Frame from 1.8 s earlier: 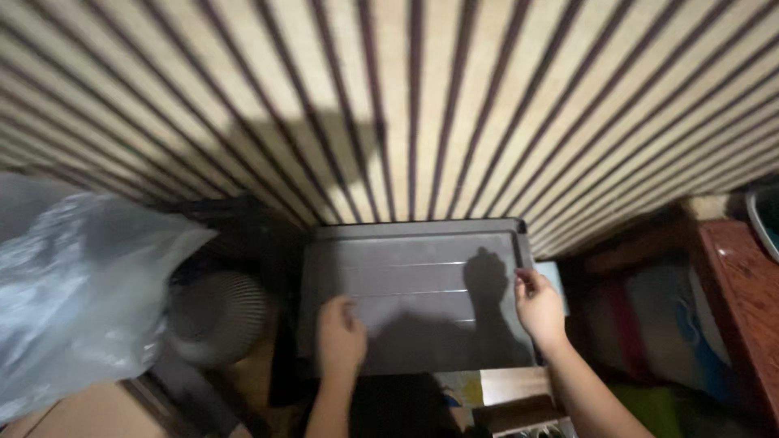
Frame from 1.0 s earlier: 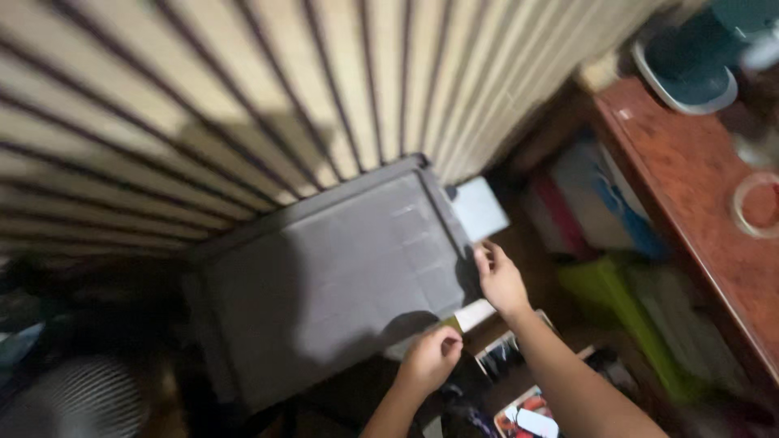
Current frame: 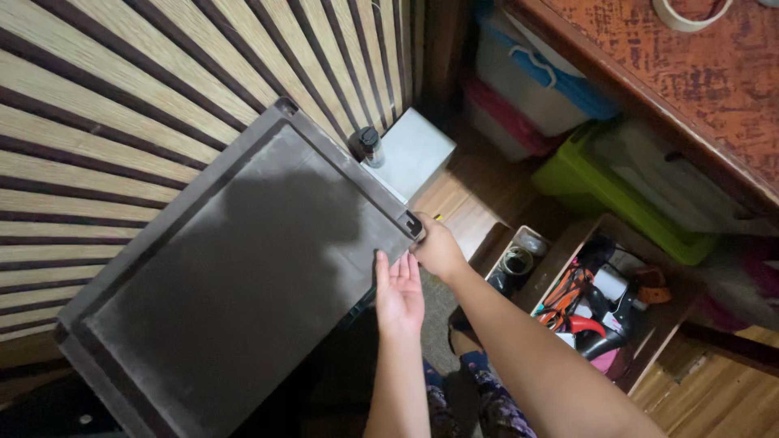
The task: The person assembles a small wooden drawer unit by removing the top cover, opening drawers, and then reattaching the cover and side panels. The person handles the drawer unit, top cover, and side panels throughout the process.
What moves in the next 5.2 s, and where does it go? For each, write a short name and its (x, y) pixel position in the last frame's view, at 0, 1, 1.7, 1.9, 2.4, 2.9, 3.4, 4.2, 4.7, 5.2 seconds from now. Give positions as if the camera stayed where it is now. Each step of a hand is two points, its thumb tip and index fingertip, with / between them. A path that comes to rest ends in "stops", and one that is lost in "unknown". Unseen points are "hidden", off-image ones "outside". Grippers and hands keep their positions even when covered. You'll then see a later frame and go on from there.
gray-brown rectangular top cover: (241, 277) (232, 278) (196, 336) (183, 347) (182, 349) (170, 354) (172, 358) (210, 349) (190, 344) (184, 334)
left hand: (376, 257)/(389, 247) (386, 269)/(399, 259) (205, 234)/(186, 224) (209, 234)/(190, 222) (233, 233)/(217, 215) (237, 228)/(220, 220) (237, 226)/(221, 219) (311, 300)/(294, 283) (322, 195)/(312, 199) (319, 203)/(313, 205)
right hand: (409, 242)/(408, 211) (424, 258)/(432, 225) (265, 193)/(286, 172) (262, 216)/(288, 191) (275, 227)/(292, 207) (275, 227)/(295, 208) (296, 255)/(324, 233) (315, 243)/(348, 228) (300, 248)/(344, 233) (280, 244)/(335, 237)

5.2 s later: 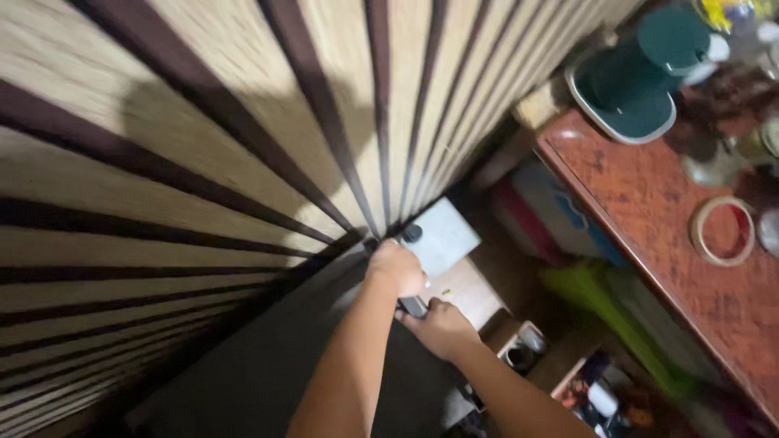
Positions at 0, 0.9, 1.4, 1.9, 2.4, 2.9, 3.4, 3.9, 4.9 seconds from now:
gray-brown rectangular top cover: (298, 377) (245, 429) (228, 429) (250, 421) (250, 426) (251, 415) (243, 430) (237, 416) (248, 402)
left hand: (422, 275)/(408, 273) (138, 402)/(121, 393) outside outside outside outside (224, 367)/(210, 352) (315, 290)/(308, 282) (314, 268)/(315, 268)
right hand: (395, 309)/(432, 310) (160, 392)/(139, 369) (120, 423)/(103, 394) (143, 413)/(141, 388) (126, 420)/(158, 362) (114, 382)/(142, 362) (327, 282)/(344, 257) (357, 299)/(357, 305) (324, 254)/(319, 266)

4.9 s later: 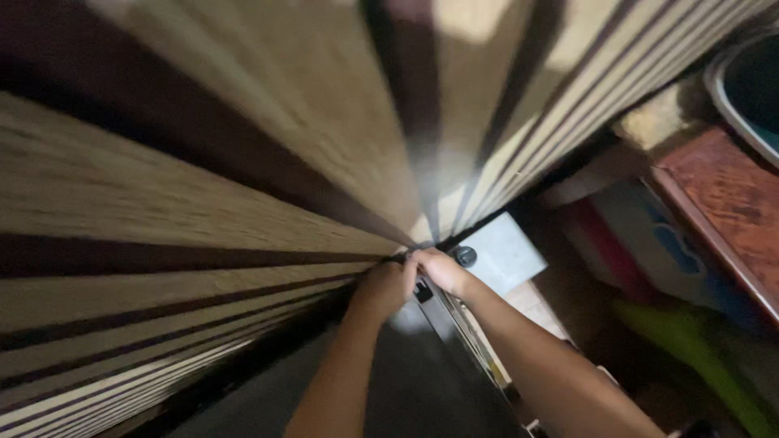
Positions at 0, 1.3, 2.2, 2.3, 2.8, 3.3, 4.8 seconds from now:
gray-brown rectangular top cover: (341, 395) (330, 415) (352, 408) (363, 399) (391, 370) (353, 386) (330, 401)
left hand: (410, 268)/(407, 269) (414, 234)/(411, 254) outside (208, 429)/(217, 418) (241, 343)/(245, 344) (208, 367)/(219, 374) (180, 365)/(212, 358)
right hand: (412, 256)/(405, 268) (462, 370)/(490, 334) (252, 316)/(274, 311) (273, 310)/(292, 304) (285, 324)/(294, 324) (245, 349)/(253, 353) (181, 386)/(196, 385)

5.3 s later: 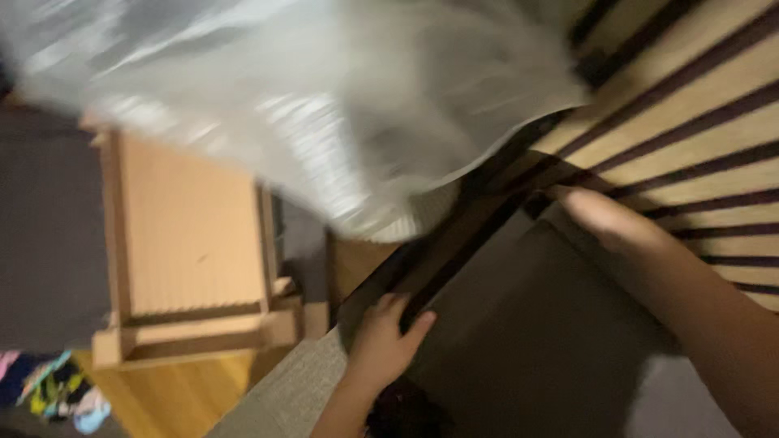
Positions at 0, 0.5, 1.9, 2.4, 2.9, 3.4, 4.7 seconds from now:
gray-brown rectangular top cover: (572, 359) (583, 378) (583, 340) (592, 332) (572, 334) (622, 380) (589, 349)
left hand: (433, 308)/(408, 293) (417, 277)/(427, 290) (418, 320)/(415, 297) (425, 310)/(418, 285) (411, 333)/(408, 336) (507, 286)/(466, 254) (699, 343)/(699, 300)
right hand: (521, 203)/(509, 209) (529, 207)/(531, 198) (423, 345)/(393, 307) (415, 340)/(399, 302) (407, 326)/(403, 293) (399, 335)/(397, 306) outside

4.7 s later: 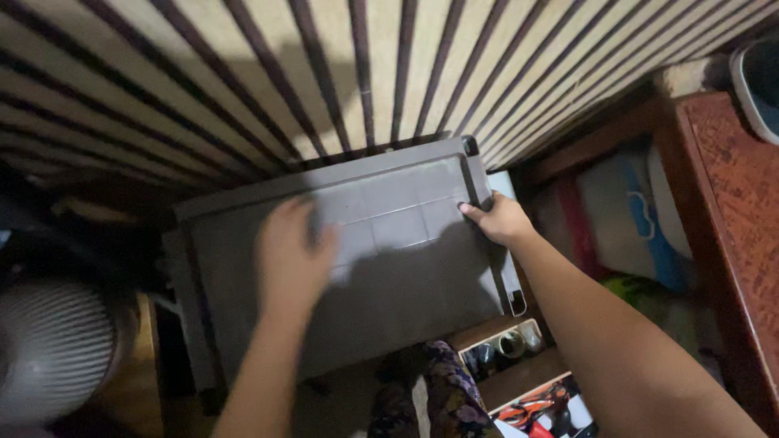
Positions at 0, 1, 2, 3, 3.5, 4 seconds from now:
gray-brown rectangular top cover: (347, 268) (358, 248) (363, 221) (370, 219) (367, 222) (382, 232)
left hand: (328, 233)/(304, 209) (393, 178)/(371, 161) (514, 297)/(516, 309) (340, 297)/(364, 277) (318, 304)/(350, 285) (283, 333)/(287, 307)
right hand: (460, 208)/(488, 202) (470, 213)/(495, 203) (510, 226)/(525, 222) (496, 228)/(518, 223) (491, 223)/(514, 227) (524, 248)/(531, 252)

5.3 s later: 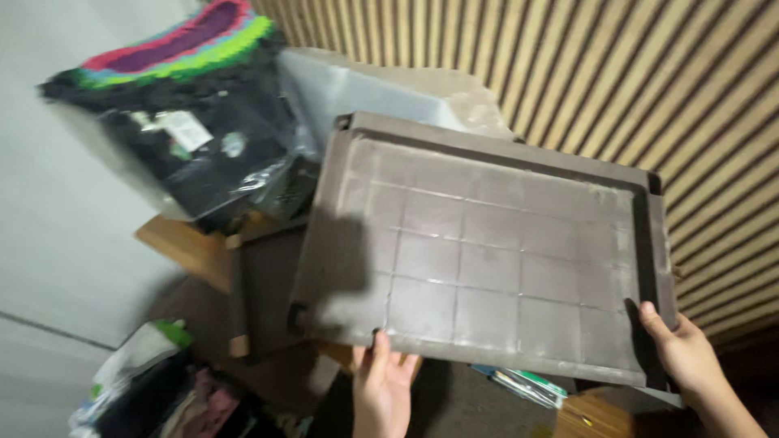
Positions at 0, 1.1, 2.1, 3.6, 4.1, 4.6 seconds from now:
gray-brown rectangular top cover: (481, 249) (304, 216) (322, 197) hidden hidden hidden
tan side panel: hidden hidden (633, 264) (654, 255) (653, 267) (654, 267)
left hand: (381, 341)/(372, 311) (245, 282)/(263, 296) (387, 280)/(394, 294) (587, 282)/(596, 264) (591, 276)/(602, 258) (586, 275)/(600, 261)
right hand: (646, 307)/(641, 323) (395, 188)/(414, 182) (533, 236)/(541, 243) (644, 229)/(663, 216) (642, 224)/(642, 227) (644, 229)/(642, 233)

